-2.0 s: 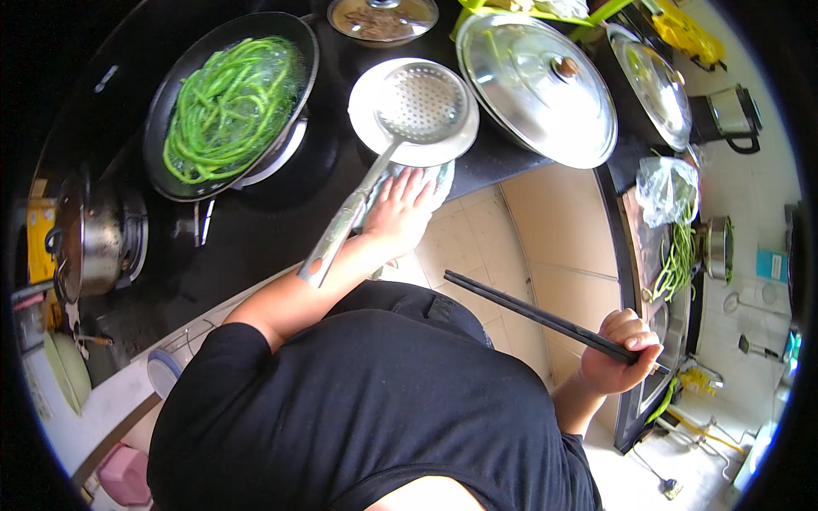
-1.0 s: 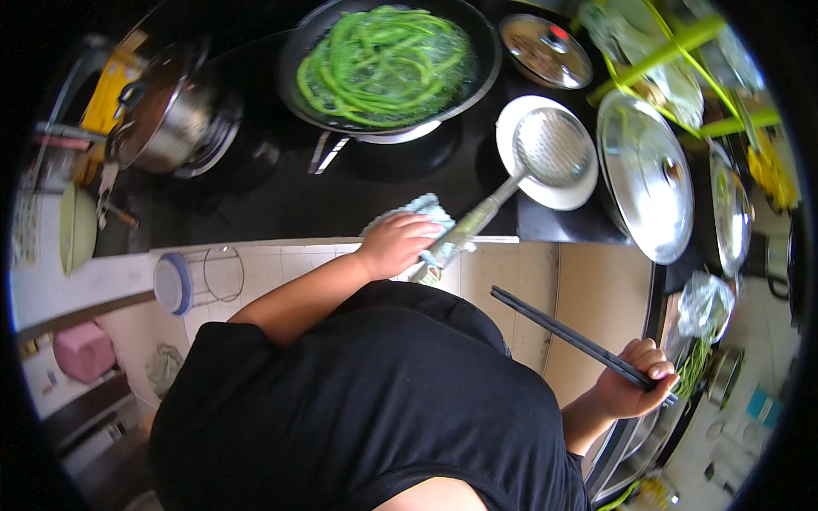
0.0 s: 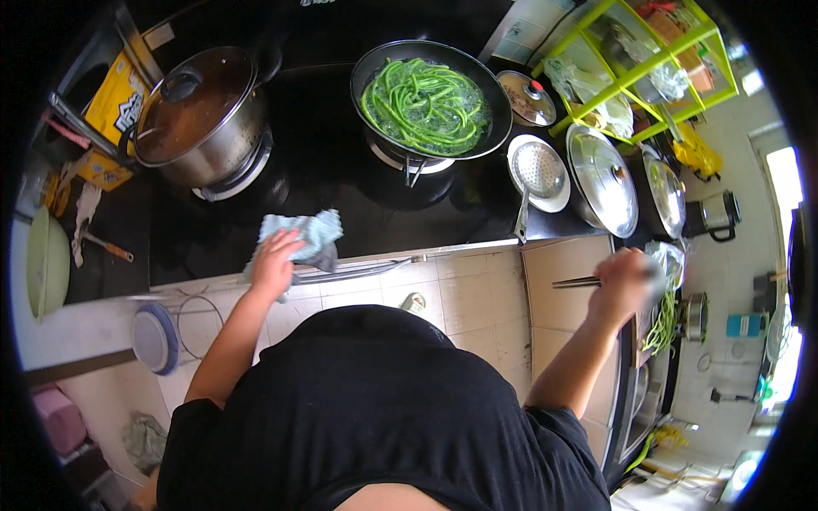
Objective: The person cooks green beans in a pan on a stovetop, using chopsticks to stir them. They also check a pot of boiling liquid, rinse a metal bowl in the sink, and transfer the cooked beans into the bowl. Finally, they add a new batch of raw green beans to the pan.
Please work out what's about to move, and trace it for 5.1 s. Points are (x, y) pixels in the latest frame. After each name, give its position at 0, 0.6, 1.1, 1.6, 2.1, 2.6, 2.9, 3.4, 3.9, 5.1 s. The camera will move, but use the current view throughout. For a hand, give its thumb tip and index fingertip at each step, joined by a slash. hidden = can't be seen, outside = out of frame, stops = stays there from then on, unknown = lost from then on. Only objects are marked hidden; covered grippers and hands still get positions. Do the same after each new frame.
light blue dishcloth: (300, 239) (327, 227) (314, 235) stops
pair of black chopsticks: (594, 280) (574, 246) (556, 198) (551, 279) (524, 281) (503, 272) (499, 274) (436, 289) (417, 273) (406, 312)
glass pot lid with black handle: (194, 102) (194, 102) (194, 102) (198, 102) (173, 60) (146, 81) (152, 83) (136, 98) (131, 95) (197, 105)
left hand: (284, 261)/(301, 245) (312, 246)/(316, 215) (173, 126)/(173, 109) (187, 82)/(188, 75) (130, 62)/(137, 56) (109, 83)/(118, 75) (114, 85)/(122, 78) (105, 94)/(115, 85) (100, 95)/(110, 85) (192, 80)/(198, 69)
right hand: (644, 258)/(617, 270) (564, 233)/(568, 249) (545, 206)/(552, 209) (545, 273)/(544, 293) (514, 275)/(513, 298) (492, 265)/(493, 290) (487, 266)/(488, 289) (500, 248)/(477, 246) (472, 236)/(448, 233) (446, 292)/(428, 288)

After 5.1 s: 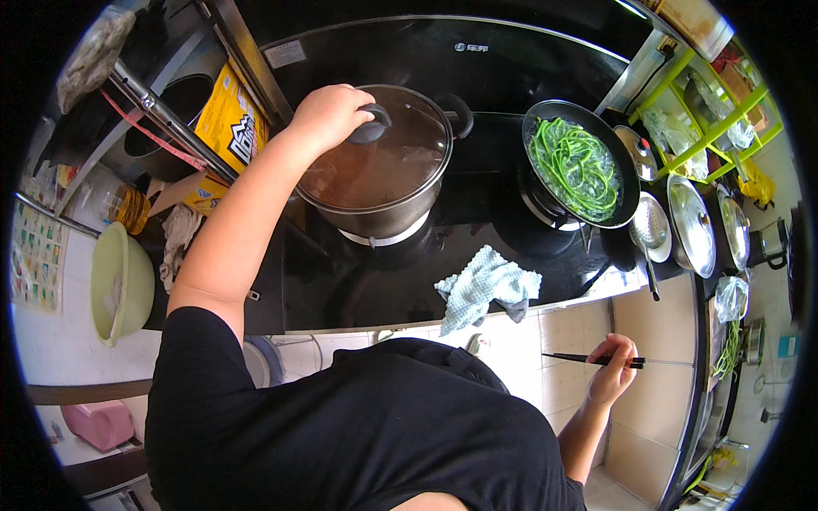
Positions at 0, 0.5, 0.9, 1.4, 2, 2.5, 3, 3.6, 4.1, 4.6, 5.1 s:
light blue dishcloth: (486, 289) (486, 289) (485, 284) (485, 285) (484, 284) (480, 288) stops
pair of black chopsticks: (593, 359) (635, 320) (663, 251) (625, 217) (602, 187) (625, 144) (628, 147) (660, 171) (664, 195) (637, 192) (628, 177)
left hand: (369, 116)/(370, 103) (473, 296)/(473, 278) (479, 321)/(473, 291) (500, 296)/(496, 284) (501, 295)/(492, 285) (493, 293)/(486, 286) (478, 286)/(468, 290) stops
right hand: (627, 343)/(608, 340) (695, 324)/(674, 317) (705, 286)/(696, 282) (646, 215)/(637, 219) (626, 184)/(618, 189) (642, 142)/(633, 146) (637, 140)/(627, 145) (680, 165)/(668, 173) (679, 188)/(668, 192) (644, 189)/(637, 191) (639, 181)/(633, 180)

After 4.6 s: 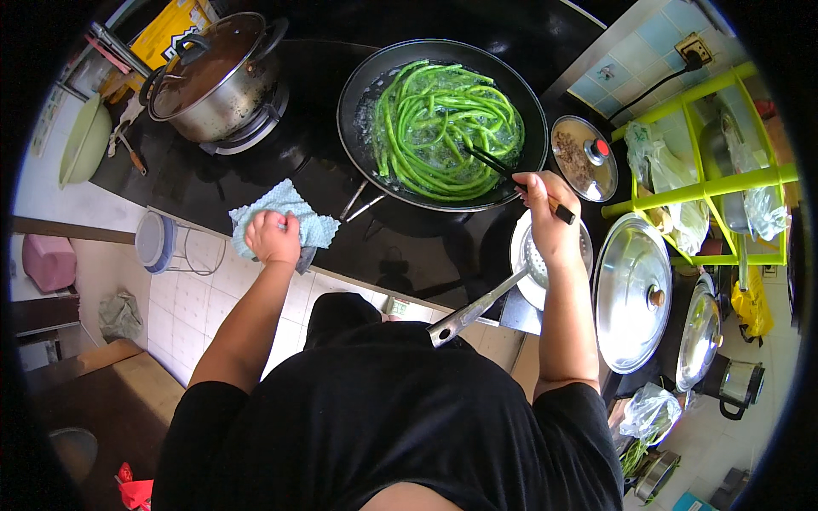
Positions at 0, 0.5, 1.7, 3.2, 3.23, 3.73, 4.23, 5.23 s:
pair of black chopsticks: (516, 179) (501, 148) (538, 198) (556, 214) (552, 206) (547, 211) (485, 206) (529, 219)
right hand: (528, 178)/(520, 179) (518, 160)/(511, 157) (560, 203)/(550, 199) (577, 212)/(569, 209) (572, 207)/(563, 204) (570, 209)/(558, 205) (520, 225)/(511, 220) (555, 219)/(544, 224)

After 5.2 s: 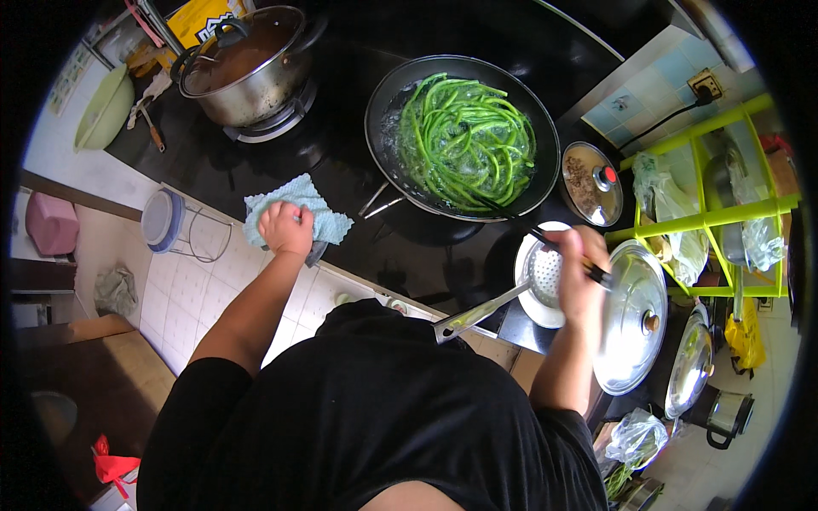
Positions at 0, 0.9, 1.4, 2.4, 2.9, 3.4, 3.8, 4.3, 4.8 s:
pair of black chopsticks: (537, 233) (555, 230) (550, 167) (543, 132) (549, 179) (540, 190) (536, 202) (515, 168) (552, 216)
right hand: (561, 235)/(550, 239) (581, 227)/(568, 233) (583, 172)/(568, 171) (537, 123)/(532, 119) (561, 184)/(556, 178) (561, 205)/(554, 199) (557, 213)/(550, 210) (536, 185)/(530, 178) (581, 228)/(568, 224)

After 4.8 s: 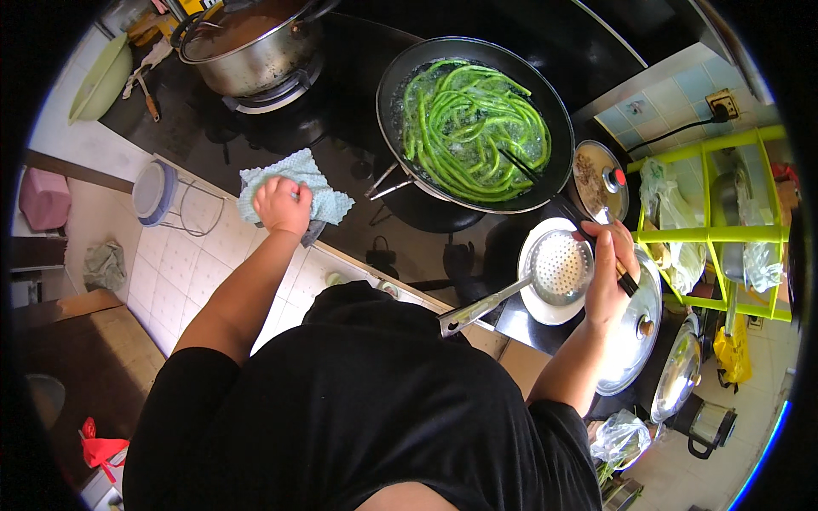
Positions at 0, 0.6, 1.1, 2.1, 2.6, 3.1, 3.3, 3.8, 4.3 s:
pair of black chopsticks: (567, 215) (546, 217) (569, 205) (547, 200) (564, 205) (557, 216) (564, 211) (554, 209) (521, 176)
right hand: (596, 230)/(582, 225) (573, 215)/(558, 222) (588, 206)/(575, 204) (561, 227)/(561, 221) (592, 222)/(582, 221) (581, 229)/(573, 227) (594, 226)/(581, 224) (582, 232)/(573, 229) (544, 200)/(542, 195)

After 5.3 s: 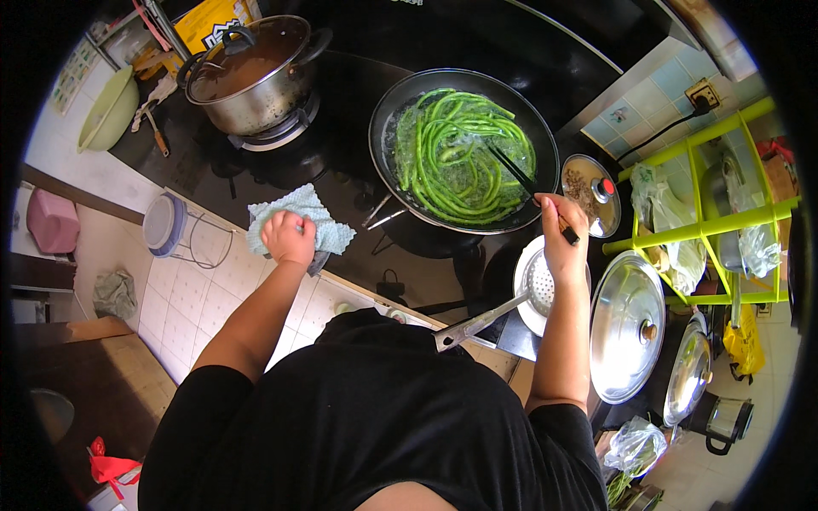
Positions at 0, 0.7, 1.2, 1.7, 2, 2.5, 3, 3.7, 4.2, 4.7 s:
light blue dishcloth: (299, 225) (298, 224) (298, 225) (298, 224) (298, 225) (297, 223) (299, 223) (344, 161) (222, 171) (257, 199)
pair of black chopsticks: (529, 188) (495, 203) (524, 223) (549, 239) (549, 246) (537, 246) (555, 320) (478, 388) (375, 262) (400, 300)
left hand: (307, 218)/(300, 226) (305, 218)/(299, 225) (306, 219)/(298, 226) (304, 218)/(298, 225) (304, 218)/(297, 225) (304, 219)/(297, 225) (314, 222)/(304, 211) (366, 179)/(373, 160) (232, 185)/(236, 168) (271, 227)/(272, 201)
right hand: (547, 202)/(544, 199) (511, 218)/(507, 216) (549, 236)/(543, 232) (572, 257)/(564, 257) (565, 261)/(561, 259) (556, 268)/(550, 266) (574, 349)/(559, 339) (467, 461)/(472, 440) (376, 355)/(394, 334) (385, 396)/(405, 375)

